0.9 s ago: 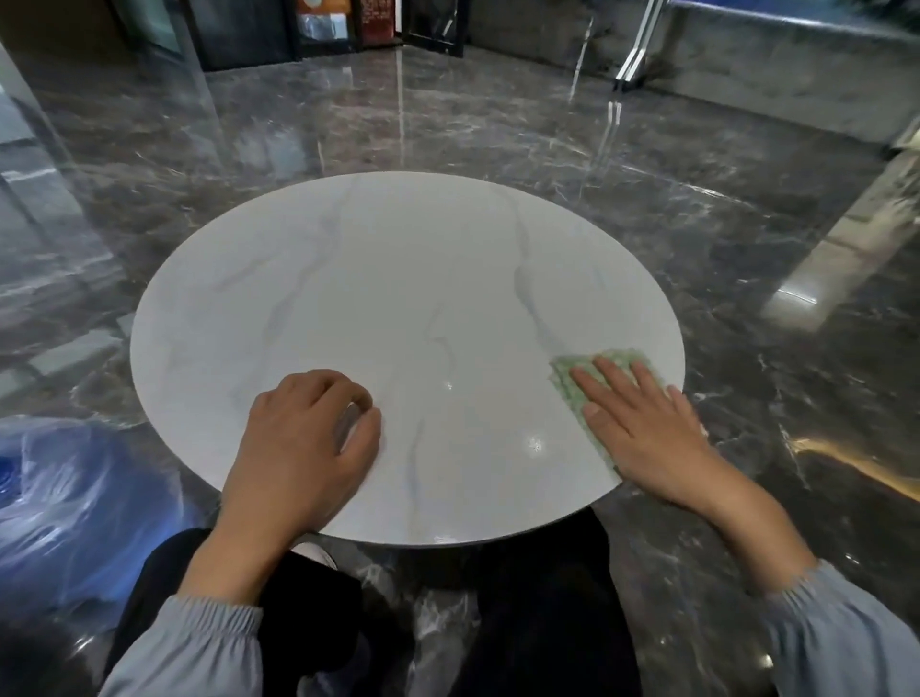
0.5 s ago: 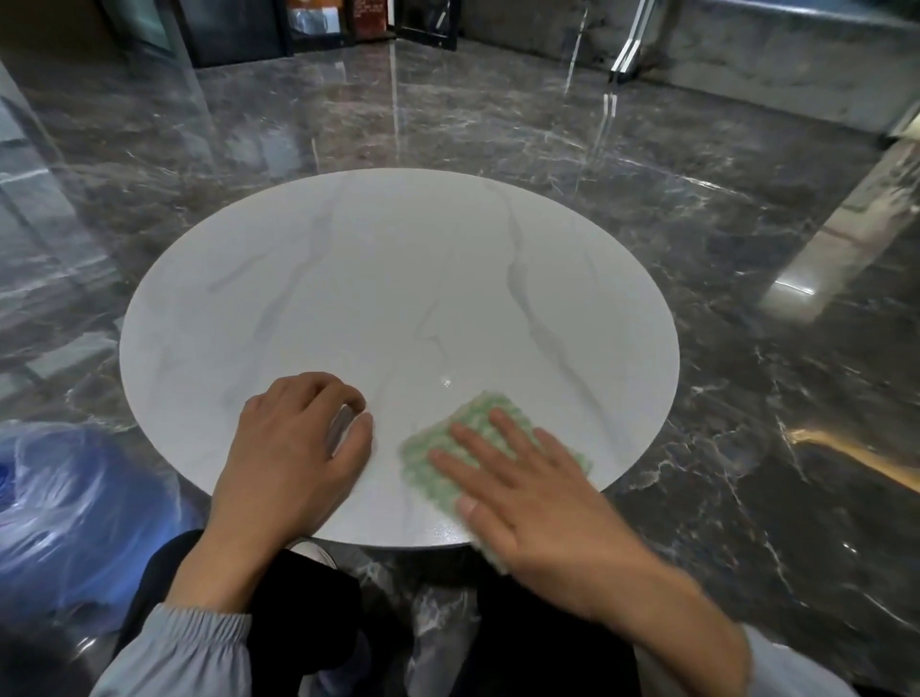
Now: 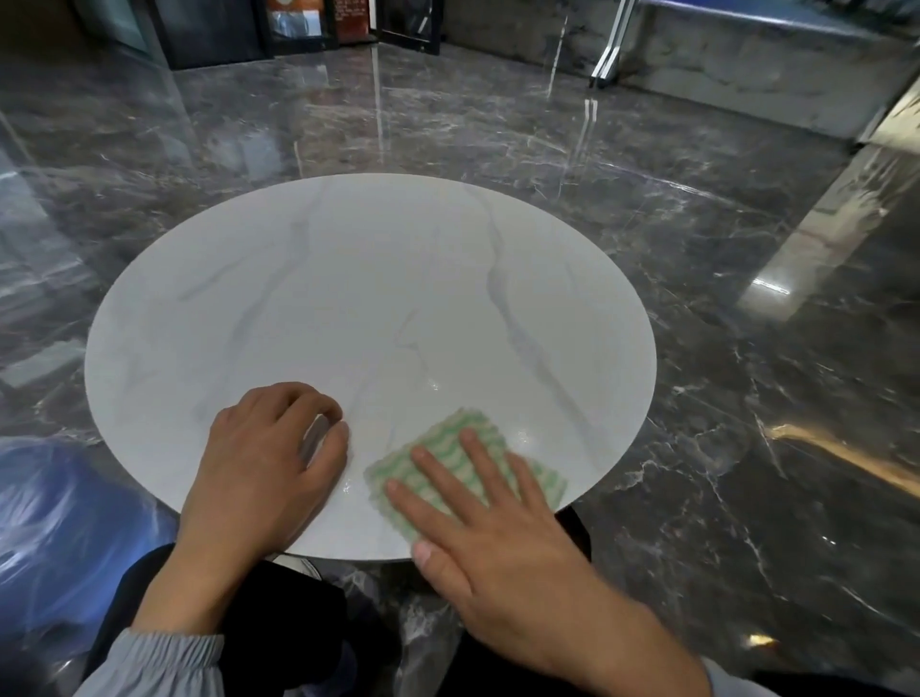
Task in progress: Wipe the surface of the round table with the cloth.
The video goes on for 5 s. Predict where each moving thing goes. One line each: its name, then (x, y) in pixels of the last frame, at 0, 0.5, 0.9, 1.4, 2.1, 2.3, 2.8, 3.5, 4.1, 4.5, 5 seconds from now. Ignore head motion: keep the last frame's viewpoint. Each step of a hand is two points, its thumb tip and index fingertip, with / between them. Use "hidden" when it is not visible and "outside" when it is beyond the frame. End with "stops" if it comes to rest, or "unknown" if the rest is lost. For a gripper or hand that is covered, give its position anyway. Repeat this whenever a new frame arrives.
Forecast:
green and white striped cloth: (460, 479) (586, 384) (516, 451) (473, 482) (598, 370) (527, 473) (605, 329) (430, 353) (496, 350) (476, 431) (492, 489)
left hand: (331, 431)/(332, 428) (331, 429)/(331, 428) (331, 431)/(334, 426) (331, 430)/(334, 425) (329, 427)/(332, 426) (332, 426)/(334, 425) (333, 424)/(335, 425) (323, 417)/(320, 410) (325, 424)/(324, 426) (345, 434)/(343, 432) (431, 470)/(440, 456)
right hand: (419, 536)/(390, 470) (546, 386)/(534, 346) (499, 481)/(474, 427) (441, 553)/(418, 488) (571, 366)/(559, 334) (495, 522)/(474, 469) (587, 319)/(585, 305) (412, 377)/(392, 342) (468, 363)/(456, 328) (440, 464)/(426, 409) (489, 578)/(478, 500)

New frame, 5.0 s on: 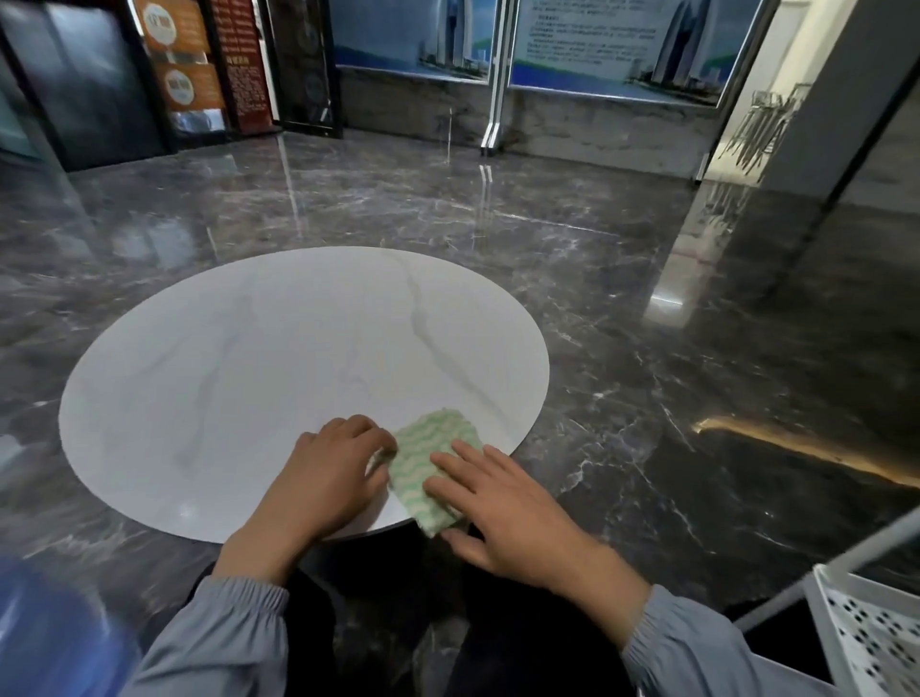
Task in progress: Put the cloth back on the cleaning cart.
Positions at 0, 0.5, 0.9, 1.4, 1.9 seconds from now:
green and white striped cloth: (434, 467) (507, 436) (684, 410) outside outside
left hand: (385, 463)/(391, 456) (421, 445)/(448, 446) (626, 379)/(629, 388) outside outside
right hand: (442, 534)/(425, 478) (532, 406)/(523, 415) (735, 361)/(707, 360) outside outside

